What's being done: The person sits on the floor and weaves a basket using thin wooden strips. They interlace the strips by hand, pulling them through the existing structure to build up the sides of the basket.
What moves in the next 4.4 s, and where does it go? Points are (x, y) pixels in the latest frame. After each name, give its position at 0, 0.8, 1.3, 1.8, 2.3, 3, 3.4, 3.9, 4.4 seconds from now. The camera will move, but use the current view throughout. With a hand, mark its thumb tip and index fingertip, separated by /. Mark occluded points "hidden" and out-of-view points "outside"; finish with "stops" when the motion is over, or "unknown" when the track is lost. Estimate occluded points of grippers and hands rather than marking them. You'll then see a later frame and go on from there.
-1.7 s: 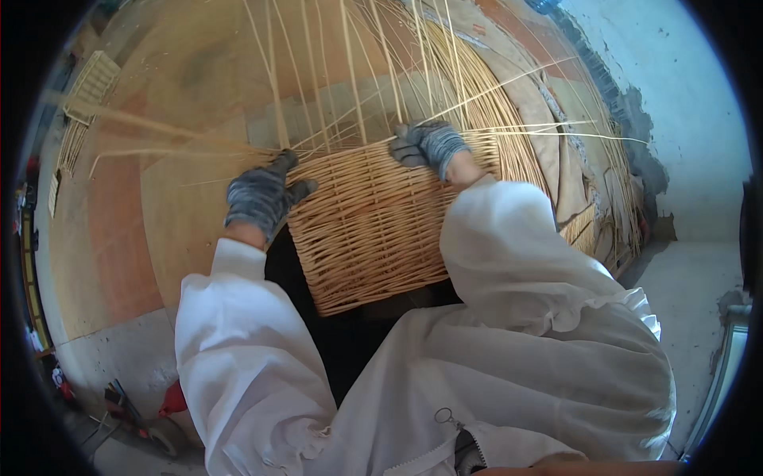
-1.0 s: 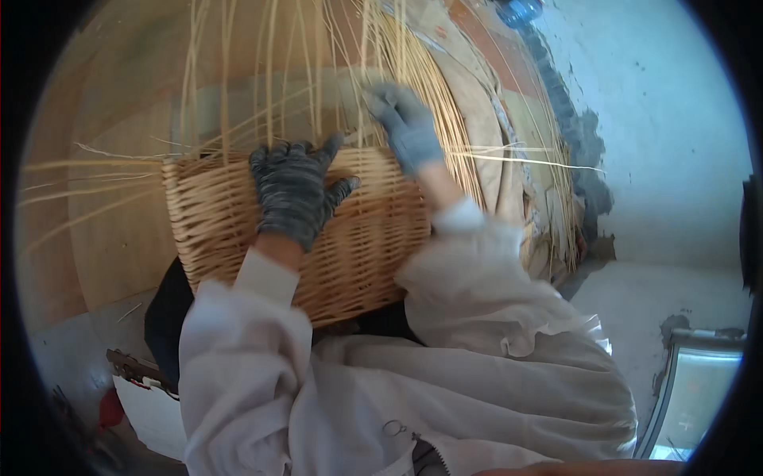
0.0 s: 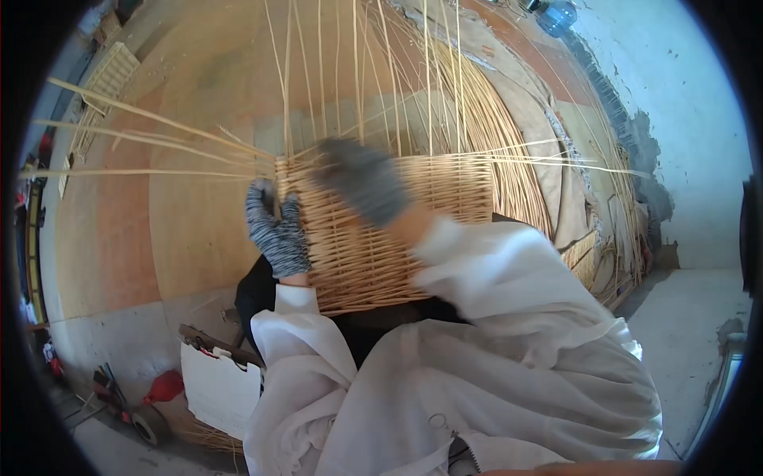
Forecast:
woven wicker basket: (376, 232) (380, 225) (398, 226) (393, 217) (378, 212) (353, 235) (352, 234) (359, 219) (360, 222)
left hand: (285, 199)/(260, 189) (333, 190)/(321, 172) (341, 166)/(333, 158) (401, 174)/(380, 146) (465, 176)/(449, 157) (294, 195)/(276, 184) (292, 199)/(276, 185) (294, 201)/(273, 183) (294, 192)/(271, 181)
right hand: (336, 178)/(333, 167) (411, 111)/(410, 98) (424, 151)/(411, 138) (416, 116)/(411, 102) (469, 110)/(470, 92) (302, 165)/(296, 157) (317, 170)/(315, 169) (356, 174)/(331, 164) (364, 119)/(345, 127)

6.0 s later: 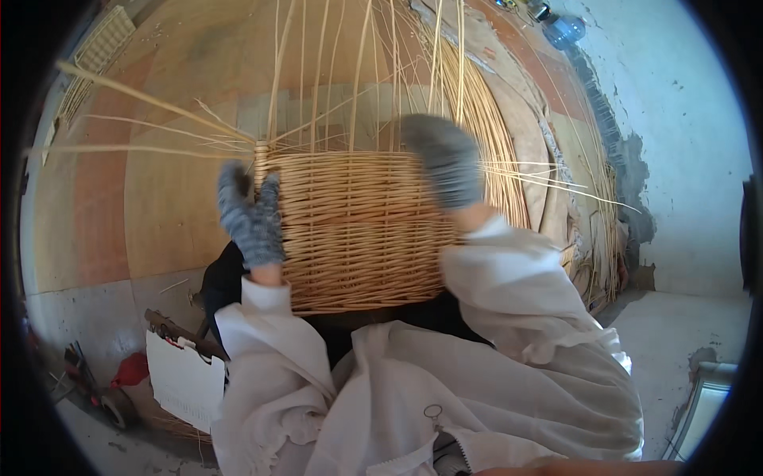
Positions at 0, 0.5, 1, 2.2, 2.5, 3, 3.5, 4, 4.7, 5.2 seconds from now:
woven wicker basket: (358, 232) (346, 227) (364, 218) (343, 240) (337, 235) (363, 231) (376, 226) (363, 237) (354, 230) (340, 236)
left hand: (262, 177)/(236, 168) (289, 170)/(272, 151) (374, 163)/(352, 135) (272, 191)/(251, 172) (277, 188)/(257, 168) (319, 175)/(324, 144) (340, 158)/(332, 150) (360, 178)/(333, 149) (420, 187)/(411, 157) (279, 179)/(264, 162)
right hand: (412, 150)/(407, 128) (361, 137)/(354, 145) (404, 123)/(403, 117) (288, 160)/(282, 156) (311, 160)/(304, 156) (386, 164)/(362, 152) (380, 105)/(378, 92) (371, 83)/(370, 64) (481, 150)/(478, 139) (245, 180)/(241, 170)

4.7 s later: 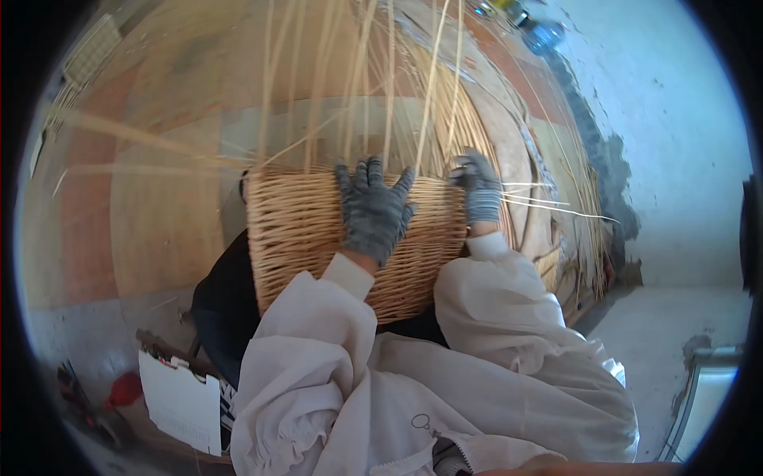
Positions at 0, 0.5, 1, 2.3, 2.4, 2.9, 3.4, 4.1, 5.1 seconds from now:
woven wicker basket: (346, 244) (332, 250) (340, 254) (344, 244) (348, 241) (344, 247) (348, 244) (381, 238) (312, 243)
left hand: (410, 200)/(400, 170) (270, 194)/(255, 177) (307, 181)/(289, 162) (272, 198)/(251, 180) (275, 197)/(254, 178) (268, 198)/(249, 179) (340, 198)/(320, 156) (377, 148)/(361, 145) (288, 180)/(273, 153)
right hand: (468, 162)/(466, 151) (239, 197)/(234, 186) (322, 91)/(334, 67) (315, 123)/(306, 132) (315, 123)/(299, 129) (385, 140)/(373, 134) (343, 120)/(344, 102) (443, 143)/(440, 128) (265, 141)/(274, 144)

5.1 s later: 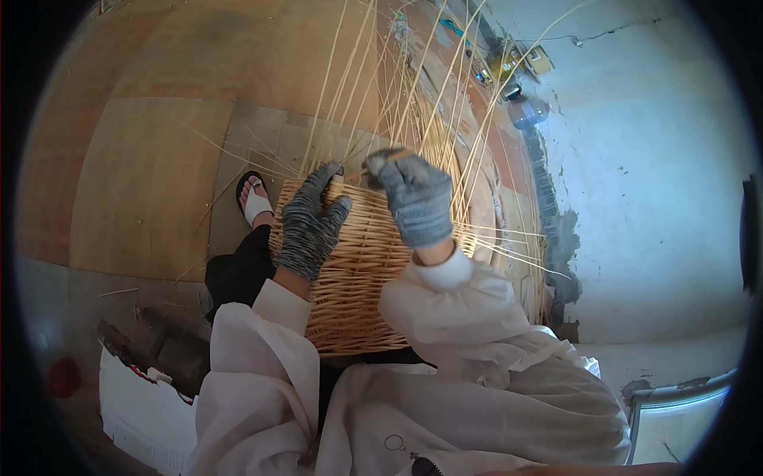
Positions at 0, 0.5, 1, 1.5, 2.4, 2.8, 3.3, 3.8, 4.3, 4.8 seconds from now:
woven wicker basket: (358, 268) (360, 270) (380, 270) (376, 274) (393, 275) (376, 291) (364, 279) (367, 278) (372, 280) (376, 281)
left hand: (348, 200)/(337, 169) (344, 194)/(334, 185) (347, 185)/(342, 188) (329, 185)/(309, 181) (415, 235)/(405, 203) (365, 293)/(326, 261) (368, 249)/(332, 203) (373, 240)/(346, 189) (370, 238)/(352, 200) (360, 237)/(349, 198)
right hand: (372, 160)/(371, 165) (351, 184)/(350, 178) (436, 200)/(429, 199) (435, 170)/(430, 169) (472, 235)/(470, 225) (428, 248)/(432, 230) (410, 240)/(417, 226) (385, 236)/(382, 221) (383, 233)/(377, 218) (372, 254)/(375, 230)

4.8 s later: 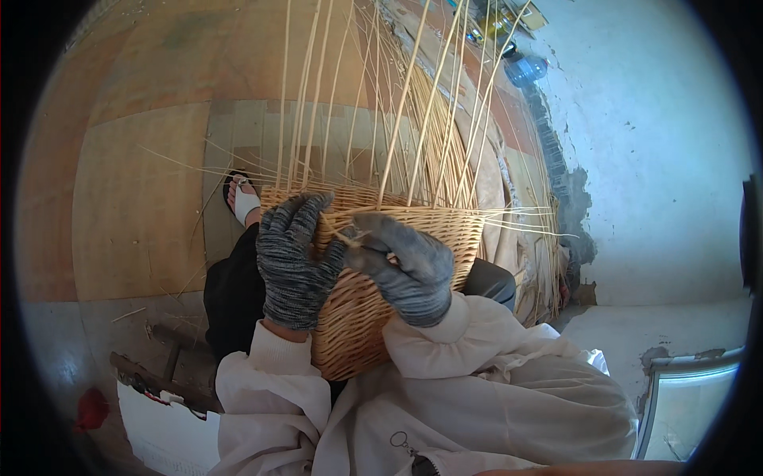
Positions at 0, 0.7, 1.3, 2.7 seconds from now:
woven wicker basket: (364, 283) (381, 272) stops
left hand: (341, 235)/(321, 196) (323, 217)/(330, 210) (327, 229)/(327, 200) (307, 223)/(288, 196)
right hand: (350, 261)/(349, 234) (386, 217)/(377, 211) (385, 206)/(390, 170) (453, 268)/(454, 256)

